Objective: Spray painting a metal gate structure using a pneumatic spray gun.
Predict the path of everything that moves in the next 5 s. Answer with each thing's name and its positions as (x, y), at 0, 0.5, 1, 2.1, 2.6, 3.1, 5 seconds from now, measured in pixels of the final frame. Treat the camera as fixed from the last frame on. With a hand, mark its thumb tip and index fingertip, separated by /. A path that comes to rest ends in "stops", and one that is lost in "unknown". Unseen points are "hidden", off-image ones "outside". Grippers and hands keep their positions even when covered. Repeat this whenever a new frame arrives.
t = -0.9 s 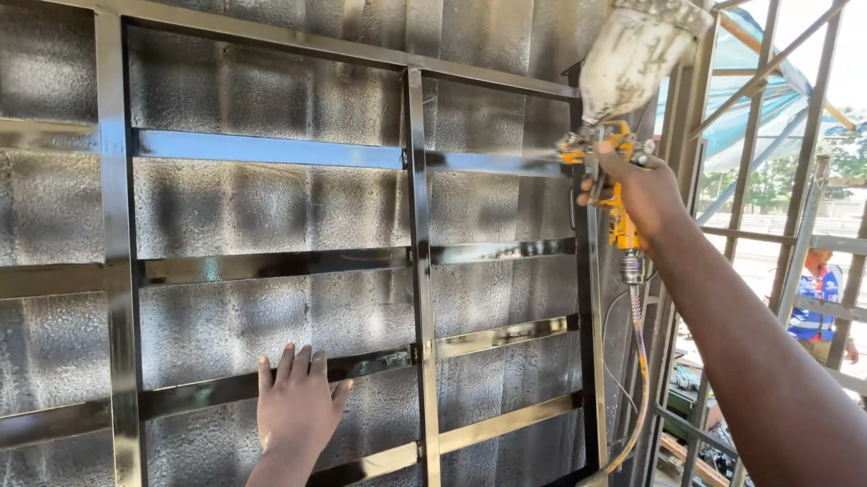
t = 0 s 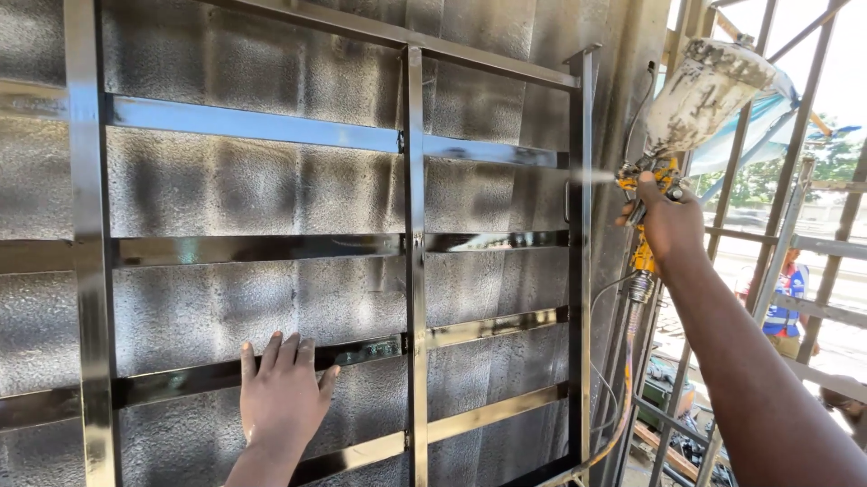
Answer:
orange spray gun with white paint cup: (657, 169) (597, 148) (600, 124) outside outside outside outside
left hand: (337, 370)/(308, 340) (335, 371)/(308, 341) (339, 371)/(311, 340) (315, 372)/(302, 356) unknown
right hand: (643, 178)/(670, 194) (590, 157)/(582, 175) (592, 133)/(585, 154) outside outside outside outside

